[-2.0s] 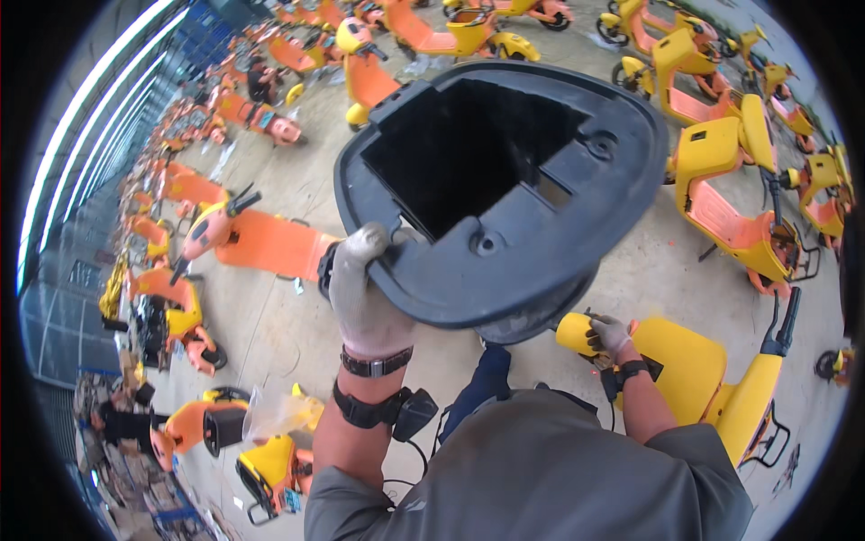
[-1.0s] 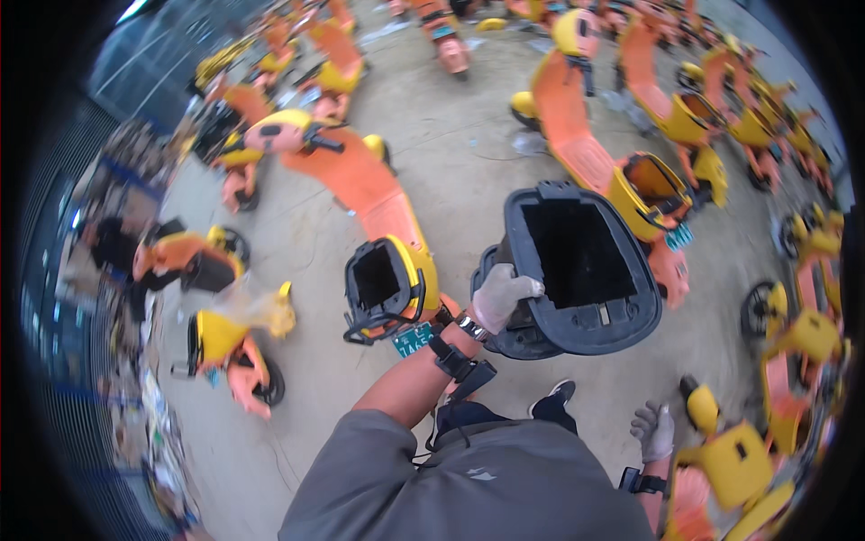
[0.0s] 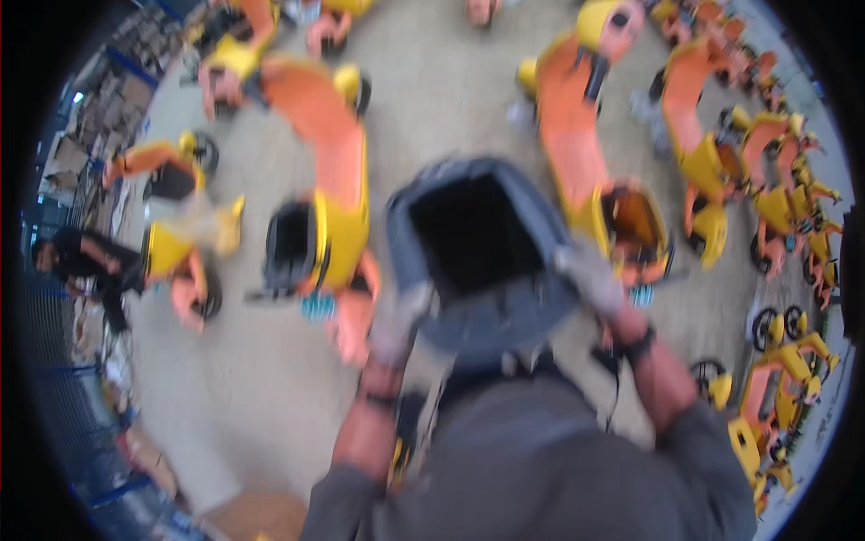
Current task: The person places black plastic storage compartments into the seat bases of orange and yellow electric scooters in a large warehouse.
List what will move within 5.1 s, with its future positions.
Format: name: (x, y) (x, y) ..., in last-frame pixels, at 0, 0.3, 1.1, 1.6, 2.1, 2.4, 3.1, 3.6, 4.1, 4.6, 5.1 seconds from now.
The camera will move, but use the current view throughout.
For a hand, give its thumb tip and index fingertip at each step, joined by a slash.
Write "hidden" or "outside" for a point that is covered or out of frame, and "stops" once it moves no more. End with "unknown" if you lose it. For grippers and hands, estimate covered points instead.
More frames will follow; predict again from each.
black plastic storage bin: (480, 250) (506, 206) (548, 299) (703, 251) (706, 268) (708, 286) (708, 280) (680, 230) (650, 229) (650, 222) (644, 223)
cable with blue connector: hidden hidden hidden hidden hidden hidden (584, 202) (593, 238) (600, 279) (605, 271) (590, 268)
left hand: (419, 317)/(421, 298) (446, 250)/(450, 257) (510, 331)/(509, 331) (563, 262)/(554, 261) (599, 262)/(596, 255) (593, 263)/(588, 262) (610, 231)/(603, 228) (619, 278)/(621, 270) (599, 281)/(599, 274) (608, 282)/(602, 279) (597, 282)/(587, 278)
right hand: (544, 256)/(545, 240) (580, 236)/(570, 229) (596, 299)/(591, 300) (739, 304)/(730, 297) (744, 299)/(737, 295) (751, 306)/(741, 308) (747, 307)/(740, 303) (724, 260)/(722, 257) (698, 254)/(699, 252) (699, 248)/(700, 241) (687, 262)/(690, 250)

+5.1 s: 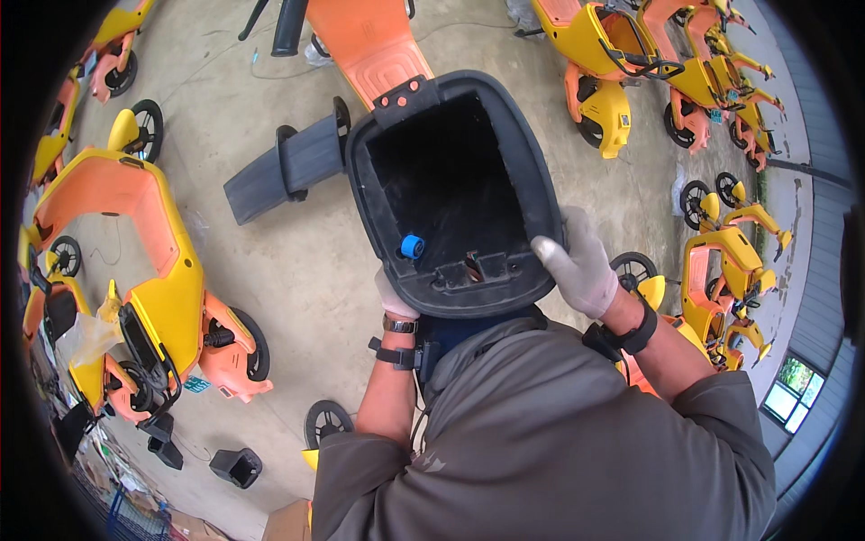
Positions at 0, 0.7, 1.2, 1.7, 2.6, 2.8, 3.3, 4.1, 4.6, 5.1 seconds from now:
black plastic storage bin: (453, 193) (460, 193) (466, 198) (468, 198) (456, 203) (471, 188) (473, 174) (465, 169) stops
cable with blue connector: (412, 246) (419, 237) (441, 253) (434, 261) hidden hidden hidden (346, 225) stops
left hand: (425, 263)/(412, 260) (421, 258)/(408, 246) (421, 257)/(421, 248) (395, 243)/(404, 229) (433, 254)/(435, 248) (452, 224)/(453, 221) (470, 220)/(470, 211) (336, 305)/(328, 295) (315, 286)/(310, 281) (278, 269)/(276, 269)
right hand: (541, 247)/(549, 217) (544, 225)/(547, 203) (561, 222)/(558, 200) (550, 231)/(546, 208) (531, 221)/(523, 194) (542, 208)/(536, 182) (529, 226)/(529, 196) (513, 242)/(511, 227) (439, 241)/(439, 221) (362, 160)/(384, 148)

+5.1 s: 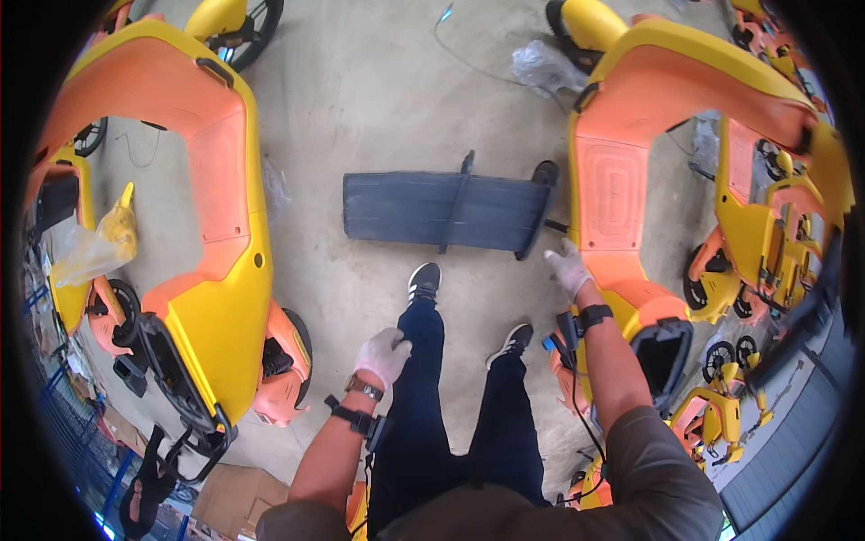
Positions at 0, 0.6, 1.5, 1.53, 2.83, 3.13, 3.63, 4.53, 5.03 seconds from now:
black plastic storage bin: (497, 212) (482, 249) (641, 518) (646, 528) (631, 539) (646, 521) (671, 495) (700, 425) (712, 422)
black plastic storage bin: (396, 208) (392, 210) (617, 492) (633, 508) (705, 510) (712, 481) (711, 453) (700, 419) (692, 400)
left hand: (409, 346)/(401, 338) (378, 330)/(360, 315) (539, 529)/(516, 523) outside/(545, 536) (680, 532)/(686, 528) (692, 512)/(696, 509) (736, 447)/(740, 440) (670, 409)/(660, 404) (702, 409)/(698, 405)
right hand: (545, 255)/(563, 244) (492, 285)/(503, 276) outside outside outside outside/(625, 534) (676, 512)/(673, 505) (699, 462)/(697, 459) (704, 449)/(695, 446)

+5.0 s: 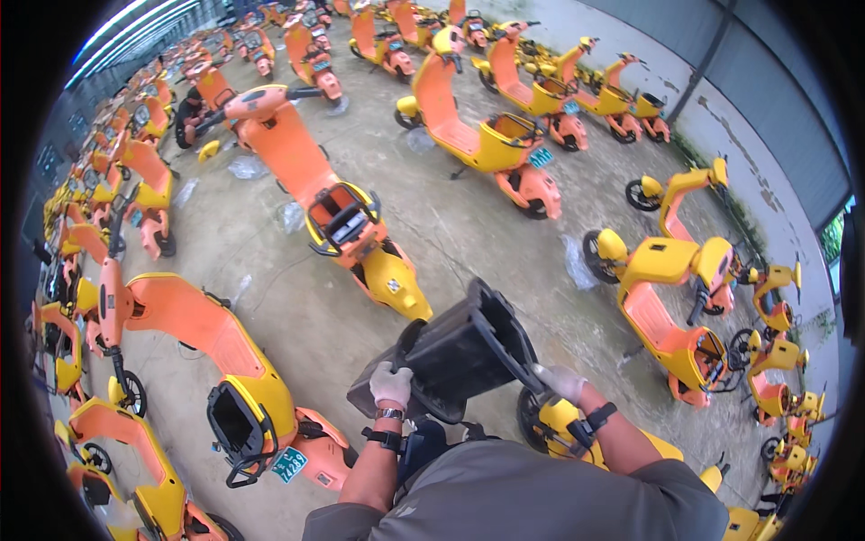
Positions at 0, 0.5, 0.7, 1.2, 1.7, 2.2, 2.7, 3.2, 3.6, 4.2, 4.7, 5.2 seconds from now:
black plastic storage bin: (470, 352) (425, 342) (415, 346) (432, 346) (435, 323) (436, 322) (451, 339) (450, 329) (429, 340) (429, 353) (425, 359) (440, 383)
black plastic storage bin: (385, 379) (330, 368) (337, 386) (355, 372) (355, 356) (394, 373) (401, 396) (433, 366) (456, 343) (485, 313) (465, 316) (455, 326)
left hand: (406, 371)/(397, 373) (367, 349)/(355, 345) (366, 371)/(356, 371) (373, 371)/(366, 371) (375, 357)/(369, 358) (361, 325)/(351, 325) (414, 338)/(415, 337) (410, 339)/(413, 330) (382, 328)/(384, 344) (374, 332)/(376, 350) (379, 340)/(380, 358) (407, 353)/(399, 365)
right hand: (532, 373)/(533, 385) (462, 376)/(458, 342) (447, 368)/(443, 338) (455, 372)/(452, 325) (457, 352)/(453, 310) (443, 353)/(426, 317) (463, 386)/(447, 357) (494, 336)/(487, 333) (473, 339)/(472, 329) (471, 347)/(481, 340) (460, 361)/(469, 356) (477, 388)/(475, 385)

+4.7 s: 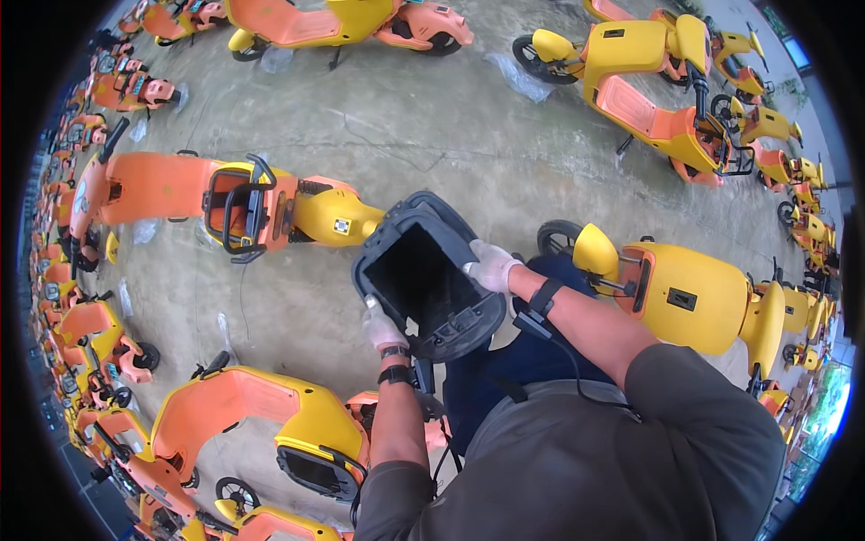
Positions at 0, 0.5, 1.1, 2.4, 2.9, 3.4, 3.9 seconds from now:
black plastic storage bin: (427, 284) (458, 295) (441, 339) (435, 298) (454, 300) (421, 369) (424, 372)
black plastic storage bin: (439, 210) (443, 233) (447, 261) (469, 219) (445, 237) (373, 343) (380, 333)
left hand: (368, 296)/(382, 308) (404, 288)/(405, 301) (387, 353)/(405, 367) (390, 351)/(399, 341) (411, 338)/(429, 344) (369, 412)/(387, 420) (391, 428)/(410, 435)
right hand: (466, 268)/(472, 252) (500, 277)/(495, 273) (488, 317)/(488, 304) (466, 257)/(469, 255) (484, 254)/(498, 249) (449, 322)/(453, 323) (443, 308)/(462, 304)

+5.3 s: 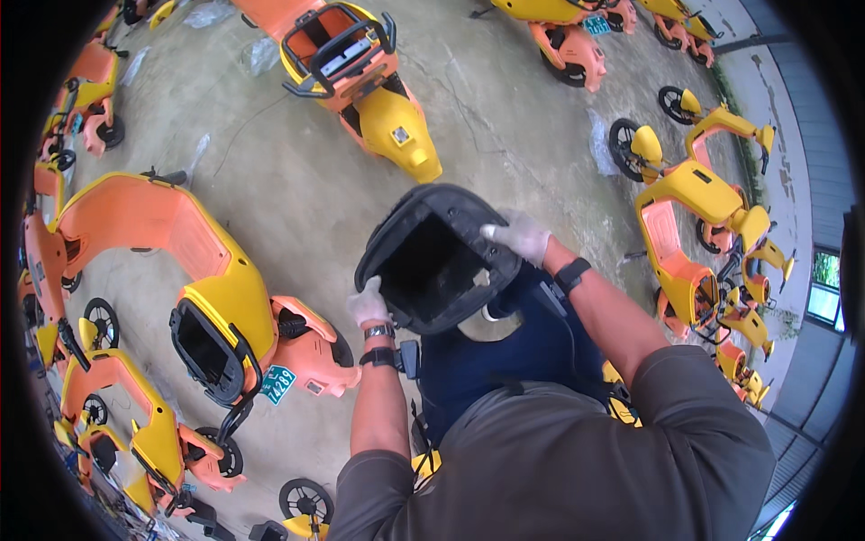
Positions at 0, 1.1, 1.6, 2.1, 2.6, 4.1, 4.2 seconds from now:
black plastic storage bin: (437, 260) (407, 275) (373, 258) (321, 331) (385, 402) outside outside
left hand: (377, 279)/(371, 289) (376, 313)/(368, 315) (336, 333)/(319, 348) (386, 324)/(412, 300) (396, 415)/(397, 405) (419, 314)/(424, 312) (413, 309)/(419, 307)
right hand: (484, 232)/(485, 229) (446, 213)/(455, 216) (370, 157)/(370, 177) (331, 252)/(315, 265) (358, 281)/(365, 283) outside outside

